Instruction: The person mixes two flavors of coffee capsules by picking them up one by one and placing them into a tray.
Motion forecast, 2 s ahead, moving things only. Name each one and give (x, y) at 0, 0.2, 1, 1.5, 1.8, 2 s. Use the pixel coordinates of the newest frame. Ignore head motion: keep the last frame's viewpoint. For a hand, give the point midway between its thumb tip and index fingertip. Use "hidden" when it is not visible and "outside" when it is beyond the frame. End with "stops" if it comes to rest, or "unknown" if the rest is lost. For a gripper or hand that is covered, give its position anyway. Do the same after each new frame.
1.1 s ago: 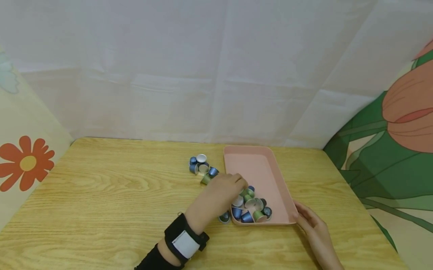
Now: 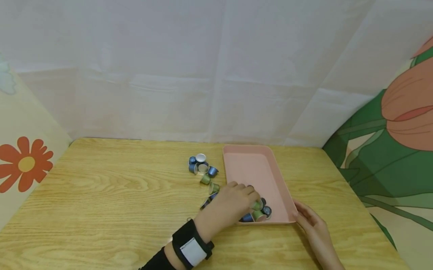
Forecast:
left hand: (264, 207) (265, 208) (263, 206) (248, 192) (236, 183) (230, 179)

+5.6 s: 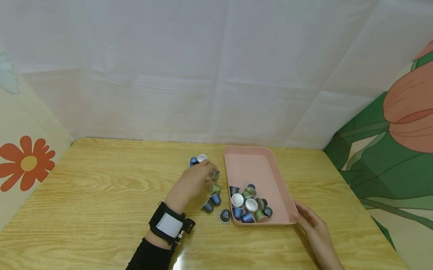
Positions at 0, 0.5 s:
left hand: (225, 179) (234, 180)

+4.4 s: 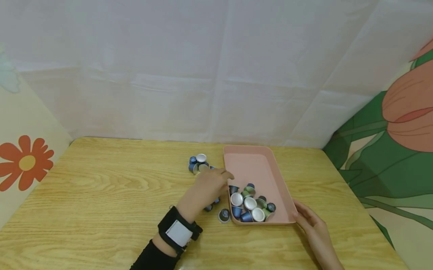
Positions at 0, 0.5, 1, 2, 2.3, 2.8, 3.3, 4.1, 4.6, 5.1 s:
green coffee capsule: (215, 188) (215, 188) (215, 188) (215, 187) (216, 186) (217, 183) (218, 181) (224, 180) (233, 185) (238, 187)
left hand: (240, 184) (228, 182) (222, 184) (224, 187) (224, 186) (225, 183) (225, 180) (232, 180) (241, 182) (246, 187)

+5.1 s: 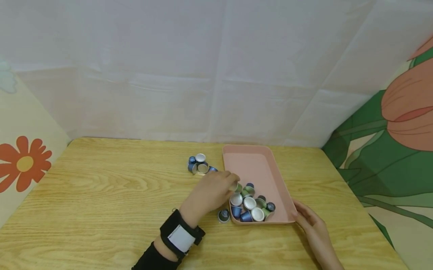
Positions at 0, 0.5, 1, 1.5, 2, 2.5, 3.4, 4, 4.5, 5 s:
green coffee capsule: (237, 187) (242, 192) (244, 195) (244, 196) (244, 198) stops
left hand: (245, 187) (250, 194) (251, 195) (251, 196) (251, 199) (254, 202) (248, 192) (233, 184) (226, 195) (227, 203)

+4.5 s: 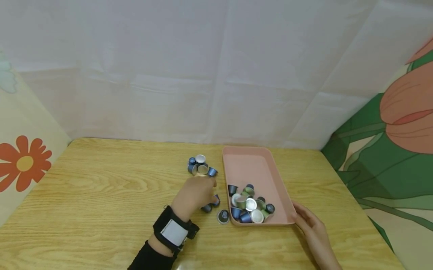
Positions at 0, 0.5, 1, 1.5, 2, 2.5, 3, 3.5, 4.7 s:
blue coffee capsule: (216, 201) (217, 200) (216, 193) (215, 181) (224, 175) (240, 185) (242, 192) stops
left hand: (226, 196) (227, 204) (224, 196) (225, 183) (234, 177) (250, 185) (252, 192) (250, 190) (217, 201)

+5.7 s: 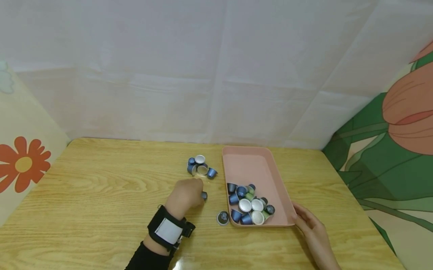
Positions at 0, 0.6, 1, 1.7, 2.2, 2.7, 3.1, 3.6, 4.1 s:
dark gray coffee capsule: (204, 196) (213, 181) (226, 173) (240, 184) (237, 188) (234, 187) stops
left hand: (208, 200) (220, 183) (234, 174) (250, 184) (250, 187) (241, 190) (237, 203) (230, 216) (232, 220)

